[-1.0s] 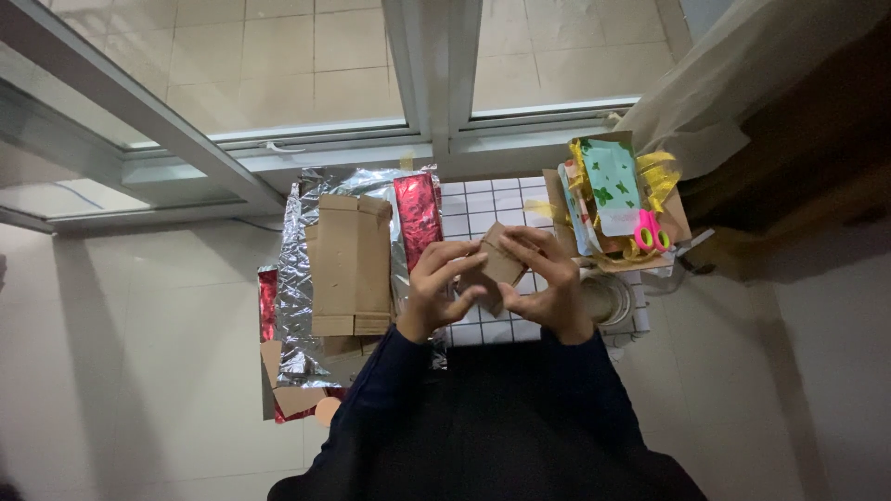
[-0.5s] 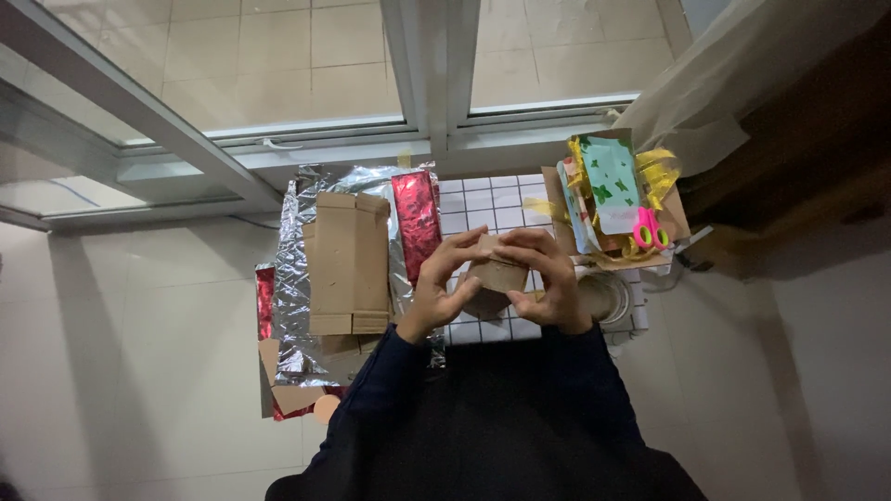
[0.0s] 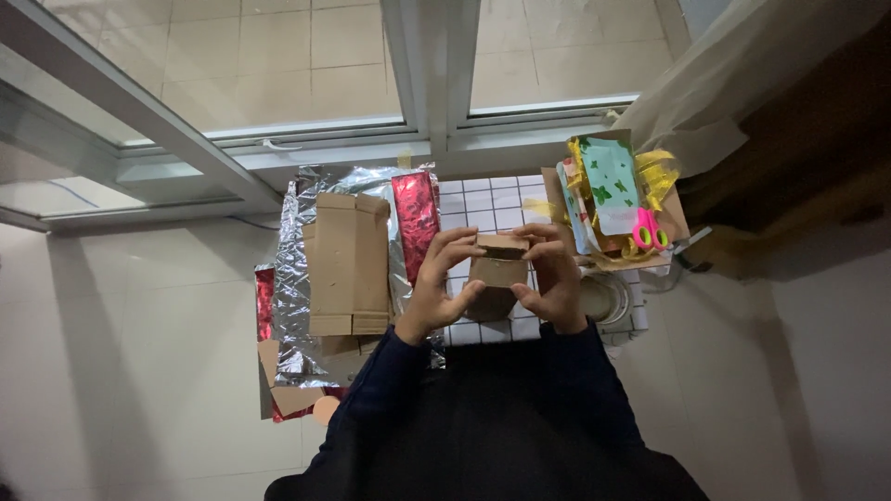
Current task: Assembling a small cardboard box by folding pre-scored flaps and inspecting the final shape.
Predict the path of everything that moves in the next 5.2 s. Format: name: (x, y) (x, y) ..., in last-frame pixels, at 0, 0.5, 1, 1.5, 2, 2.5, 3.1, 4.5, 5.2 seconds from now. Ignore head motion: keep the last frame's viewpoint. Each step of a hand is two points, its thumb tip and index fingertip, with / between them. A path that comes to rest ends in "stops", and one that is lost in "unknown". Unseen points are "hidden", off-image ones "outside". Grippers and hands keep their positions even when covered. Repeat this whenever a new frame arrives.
left hand: (486, 282)/(482, 252) (486, 290)/(481, 233) (488, 292)/(488, 237) (490, 299)/(490, 257) (493, 309)/(489, 262) (460, 336)/(484, 259) (491, 306)/(493, 243) (488, 302)/(458, 239) (485, 312)/(462, 239)
right hand: (510, 287)/(528, 260) (506, 295)/(518, 229) (504, 300)/(510, 230) (496, 317)/(503, 240) (535, 262)/(500, 241) (518, 318)/(504, 237) (504, 303)/(499, 242) (525, 282)/(537, 231) (523, 270)/(520, 240)

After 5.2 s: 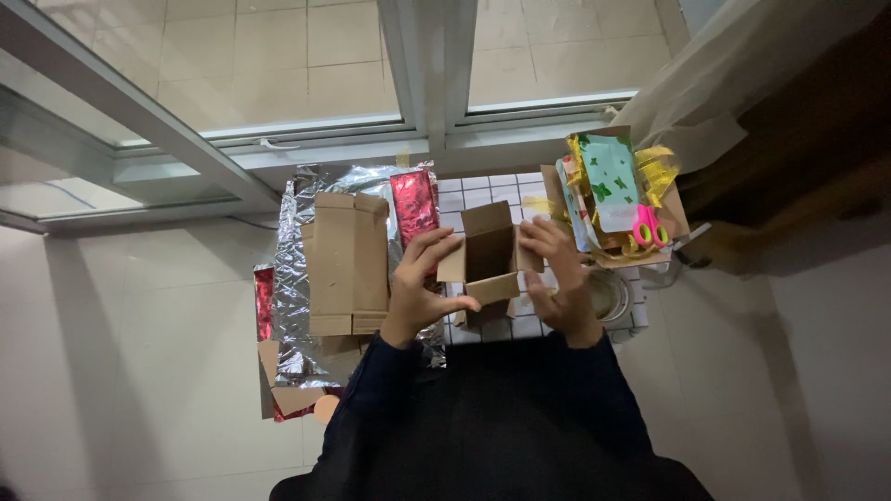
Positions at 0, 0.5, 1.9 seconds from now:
left hand: (484, 311)/(461, 238) (494, 295)/(459, 244) (504, 301)/(495, 228)
right hand: (523, 269)/(519, 239) (491, 288)/(512, 235) (504, 304)/(505, 236)

